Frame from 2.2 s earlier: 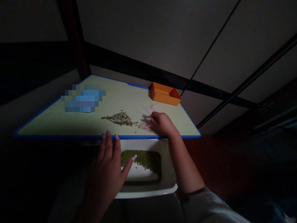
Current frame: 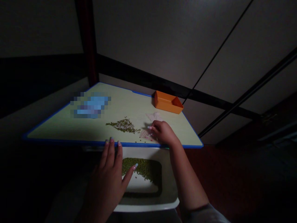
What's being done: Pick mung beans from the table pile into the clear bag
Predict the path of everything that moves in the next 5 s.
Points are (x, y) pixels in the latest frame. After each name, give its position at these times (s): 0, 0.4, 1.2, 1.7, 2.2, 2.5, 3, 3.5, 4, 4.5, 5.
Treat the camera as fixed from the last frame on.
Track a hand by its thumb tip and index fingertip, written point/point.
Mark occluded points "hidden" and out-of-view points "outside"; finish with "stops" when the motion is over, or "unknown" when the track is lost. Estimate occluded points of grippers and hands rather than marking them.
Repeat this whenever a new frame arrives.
clear pinkish plastic piece: (147, 133) (144, 134) (142, 139) (146, 134) (147, 132) (148, 130) (143, 133) (147, 130) (148, 130) stops
right hand: (150, 128)/(152, 131) (148, 128)/(150, 131) (142, 133)/(145, 136) (148, 129)/(151, 133) (149, 127)/(152, 128) (151, 125)/(153, 128) (145, 128)/(149, 130) (148, 125)/(152, 128) (150, 125)/(153, 128) stops

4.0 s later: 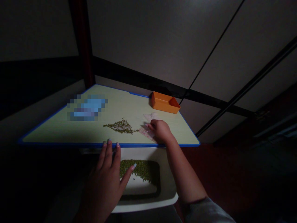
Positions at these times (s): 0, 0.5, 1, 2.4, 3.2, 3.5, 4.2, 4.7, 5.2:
clear pinkish plastic piece: (146, 130) (147, 129) (147, 129) (155, 122) (154, 121) (152, 122) (156, 121) (150, 122) (146, 123)
right hand: (147, 125)/(151, 128) (147, 125)/(151, 127) (146, 123)/(151, 127) (157, 116)/(160, 119) (156, 116)/(160, 118) (153, 119)/(156, 120) (158, 115)/(161, 118) (151, 119)/(155, 122) (147, 117)/(150, 121)

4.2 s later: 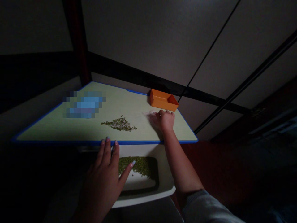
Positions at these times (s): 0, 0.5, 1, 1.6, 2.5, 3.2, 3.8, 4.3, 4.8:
clear pinkish plastic piece: (155, 119) (148, 120) (144, 120) (126, 126) (139, 120) (131, 115) (133, 121) (143, 118) (136, 125)
left hand: (132, 164)/(117, 144) (132, 164)/(118, 144) (130, 163)/(118, 144) (126, 166)/(113, 145) (127, 162)/(114, 143) (125, 159)/(111, 143) (125, 159)/(109, 142) (123, 159)/(111, 141) (122, 159)/(107, 142)
right hand: (156, 113)/(159, 116) (149, 116)/(153, 119) (145, 114)/(148, 119) (125, 121)/(131, 124) (140, 114)/(144, 117) (133, 112)/(136, 113) (133, 119)/(136, 120) (145, 110)/(147, 116) (141, 116)/(140, 124)

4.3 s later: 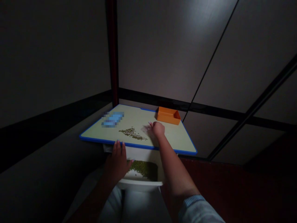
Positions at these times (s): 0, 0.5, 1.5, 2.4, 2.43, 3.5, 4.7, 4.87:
clear pinkish plastic piece: (148, 129) (141, 133) (138, 135) (136, 136) (136, 136) (135, 139) (151, 135) (151, 135)
left hand: (130, 158)/(124, 144) (129, 159)/(121, 144) (129, 163)/(132, 146) (130, 162)/(129, 146) stops
right hand: (150, 123)/(152, 128) (145, 127)/(145, 133) (140, 129)/(142, 134) (137, 132)/(140, 137) (138, 132)/(140, 136) (136, 134)/(140, 138) (152, 131)/(155, 135) (151, 131)/(154, 134)

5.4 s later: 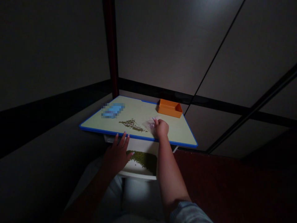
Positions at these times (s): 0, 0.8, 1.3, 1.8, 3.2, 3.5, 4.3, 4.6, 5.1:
clear pinkish plastic piece: (151, 125) (148, 125) (147, 123) (147, 117) (147, 120) (147, 118) (153, 124) (154, 124) (151, 126)
right hand: (154, 119)/(155, 126) (150, 122)/(152, 124) (151, 117)/(150, 124) (146, 126)/(149, 114) (149, 118)/(150, 121) (153, 122)/(150, 116) (158, 122)/(155, 123) (156, 122)/(156, 126) (154, 122)/(155, 125)

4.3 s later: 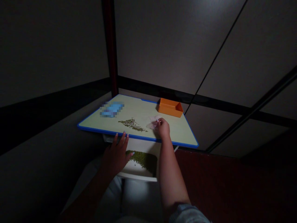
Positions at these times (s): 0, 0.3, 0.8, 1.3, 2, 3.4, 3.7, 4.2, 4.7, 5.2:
clear pinkish plastic piece: (154, 124) (154, 124) (152, 126) (151, 127) (150, 128) (148, 131) (150, 129) (150, 129) (146, 130) (145, 132)
right hand: (158, 122)/(156, 122) (157, 122)/(156, 125) (154, 121)/(156, 125) (155, 122)/(155, 126) (153, 124)/(154, 127) (151, 127)/(152, 130) (154, 124)/(154, 128) (153, 123)/(154, 127) (150, 124)/(151, 128) (148, 126)/(149, 129)

